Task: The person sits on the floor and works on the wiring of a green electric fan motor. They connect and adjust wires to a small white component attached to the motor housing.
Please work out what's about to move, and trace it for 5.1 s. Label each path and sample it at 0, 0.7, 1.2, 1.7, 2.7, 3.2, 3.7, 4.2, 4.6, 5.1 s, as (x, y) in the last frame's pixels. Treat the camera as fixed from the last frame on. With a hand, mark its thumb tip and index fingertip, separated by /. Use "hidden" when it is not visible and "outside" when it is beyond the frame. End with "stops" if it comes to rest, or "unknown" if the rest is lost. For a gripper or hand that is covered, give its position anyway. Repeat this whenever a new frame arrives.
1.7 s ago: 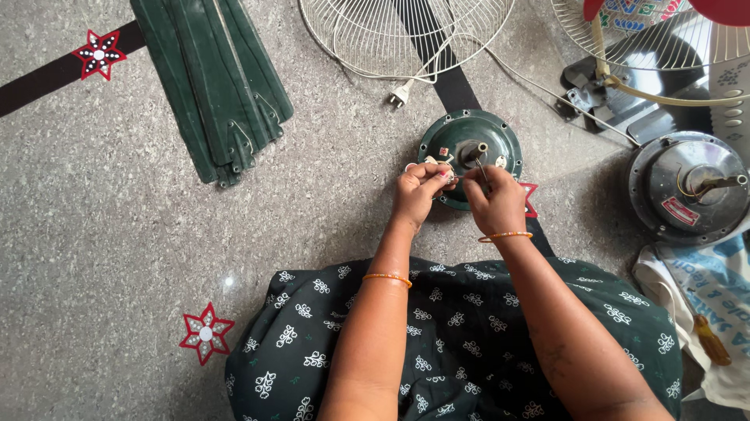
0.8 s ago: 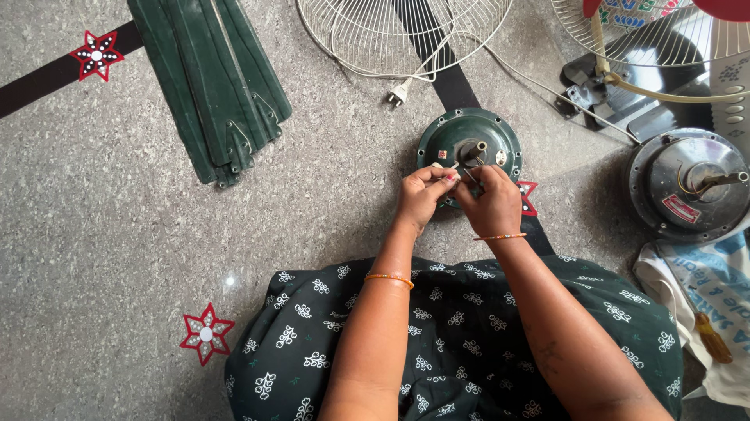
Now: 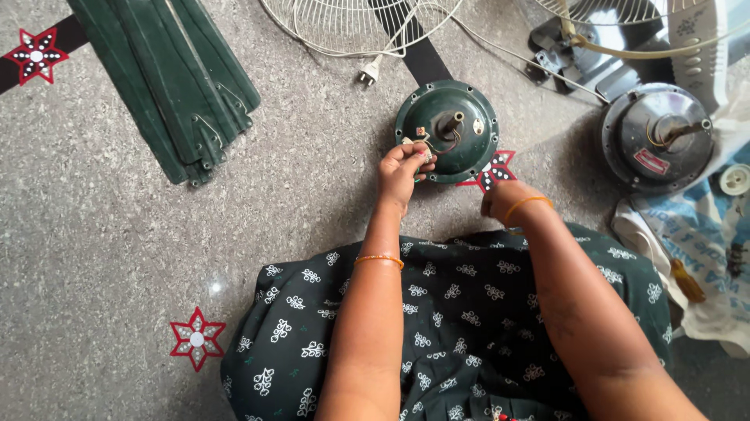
green fan motor: (446, 131) (446, 131) (446, 131) (446, 131) (446, 131) (452, 158) (442, 142) (442, 142) (442, 142) (456, 136)
left hand: (422, 153)/(426, 148) (420, 155)/(424, 150) (417, 156)/(421, 151) (413, 150)/(418, 144) (450, 180)/(425, 146) (499, 208)/(456, 168) (420, 226)/(407, 215) (489, 295)/(466, 299) (488, 214)/(508, 228) (439, 167)/(443, 179)
right hand: (491, 212)/(484, 212) (462, 218)/(451, 215) (430, 307)/(430, 300) (470, 237)/(474, 235) (438, 343)/(440, 335) (479, 418)/(480, 406) outside (472, 400)/(476, 400) (474, 407)/(476, 404) (492, 280)/(500, 281)

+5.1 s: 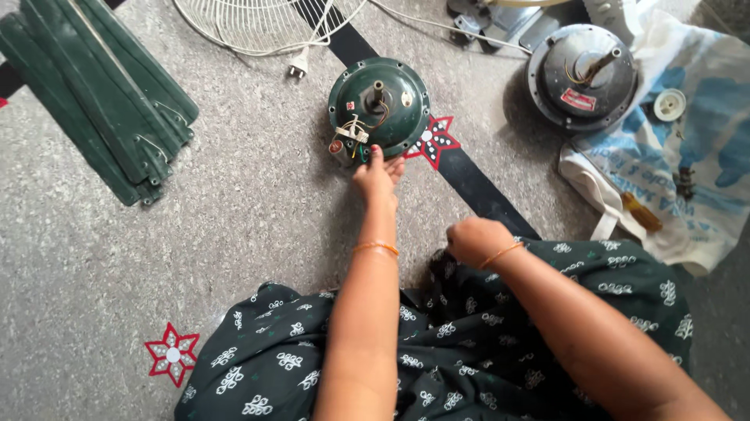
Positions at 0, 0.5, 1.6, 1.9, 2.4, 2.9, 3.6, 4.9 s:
green fan motor: (379, 109) (379, 73) (398, 87) (398, 87) (398, 87) (398, 87) (398, 87) (408, 35)
left hand: (375, 145)/(385, 157) (341, 111)/(349, 121) (412, 225)/(393, 212) (390, 281)/(357, 274) (410, 277)/(397, 251) (427, 288)/(415, 249) (411, 282)/(420, 267) (404, 45)/(387, 0)
right hand: (445, 244)/(455, 244) (449, 250)/(455, 248) (451, 242)/(455, 237) (469, 179)/(475, 180) (484, 285)/(470, 268) (433, 231)/(435, 227) (480, 163)/(483, 157) (428, 221)/(426, 227)

